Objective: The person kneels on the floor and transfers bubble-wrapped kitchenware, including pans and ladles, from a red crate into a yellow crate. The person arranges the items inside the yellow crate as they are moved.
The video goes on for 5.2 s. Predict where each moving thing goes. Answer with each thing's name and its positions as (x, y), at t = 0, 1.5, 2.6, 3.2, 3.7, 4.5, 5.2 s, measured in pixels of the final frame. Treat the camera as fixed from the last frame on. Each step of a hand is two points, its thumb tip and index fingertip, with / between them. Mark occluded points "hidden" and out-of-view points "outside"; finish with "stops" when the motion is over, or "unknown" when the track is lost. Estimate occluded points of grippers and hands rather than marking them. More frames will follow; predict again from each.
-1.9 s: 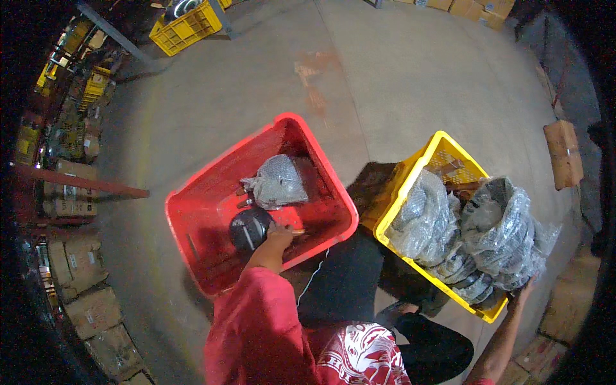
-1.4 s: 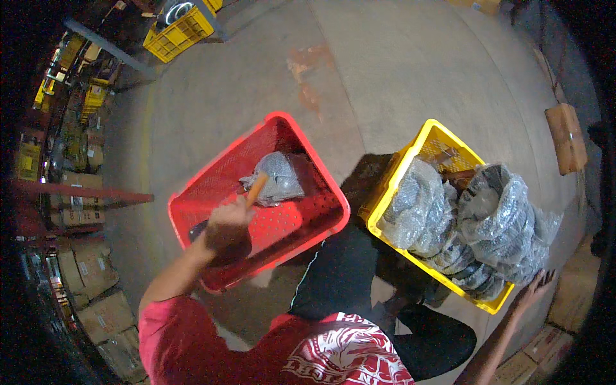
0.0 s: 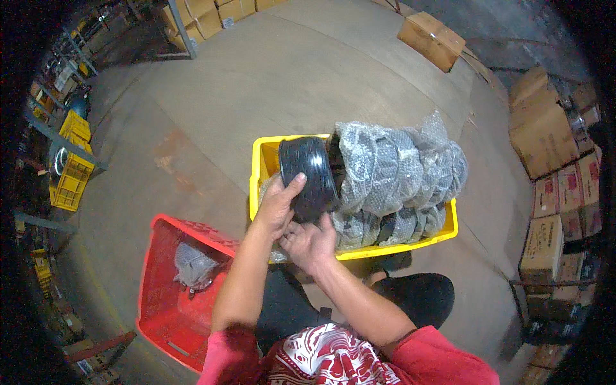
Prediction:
black speckled saucepan with wooden handle: (308, 177) (332, 162) stops
bubble-wrapped pan: (195, 265) (198, 263) (153, 306) (269, 185) (298, 168) (318, 164) (311, 169)
left hand: (299, 171)/(308, 167) (211, 256)/(215, 260) (137, 312)/(136, 309) (232, 152)/(247, 155) (285, 130)/(291, 142) (333, 164)/(320, 160) (325, 150)/(318, 156)
right hand: (324, 211)/(294, 207) (466, 156)/(472, 148) (462, 158)/(469, 152) (455, 159)/(466, 157) (456, 162)/(465, 157) (467, 158)/(471, 156) (462, 160)/(470, 155)

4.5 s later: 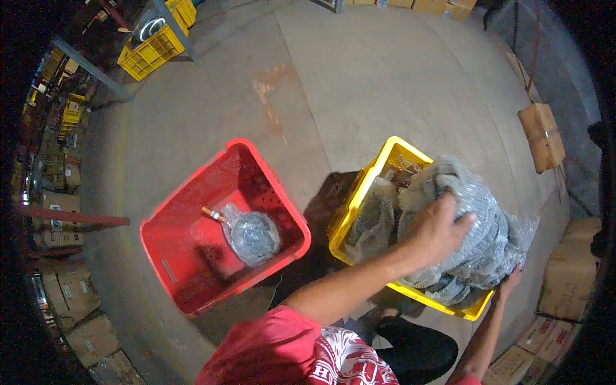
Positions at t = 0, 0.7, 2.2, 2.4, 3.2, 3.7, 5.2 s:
bubble-wrapped pan: (452, 207) (426, 197) (437, 207) stops
bubble-wrapped saucepan with wooden handle: (253, 237) (253, 237) (253, 237) (228, 235) (406, 190) (421, 194) (418, 196)
red plastic crate: (225, 228) (225, 228) (225, 228) (225, 228) (225, 228) (225, 228) (218, 242)
left hand: (468, 219)/(453, 204) (451, 192)/(437, 190) (253, 238)/(248, 234) (211, 251)/(211, 238) (383, 209)/(384, 198) (415, 199)/(403, 188) (271, 295)/(264, 287)
right hand: (519, 264)/(521, 263) (517, 263)/(523, 263) (516, 262)/(521, 265) (514, 263)/(520, 265) (513, 262)/(518, 264) (508, 263)/(515, 259) (478, 305)/(470, 309)

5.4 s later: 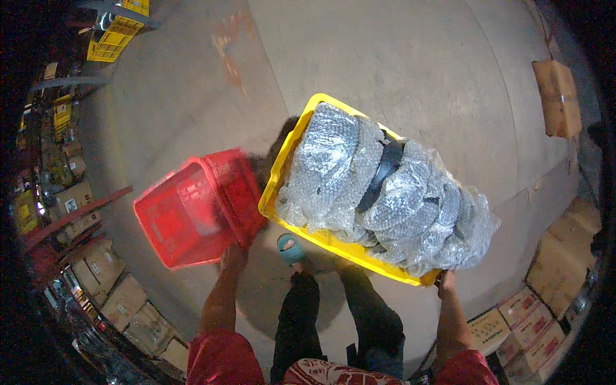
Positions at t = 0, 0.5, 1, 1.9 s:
red plastic crate: (199, 210) (203, 236) stops
left hand: (244, 252)/(239, 244) (253, 290)/(242, 277) (278, 304)/(276, 297) (272, 328)/(271, 322)
right hand: (445, 265)/(439, 266) (430, 295)/(425, 302) (436, 339)/(439, 336) (418, 344)/(421, 336)

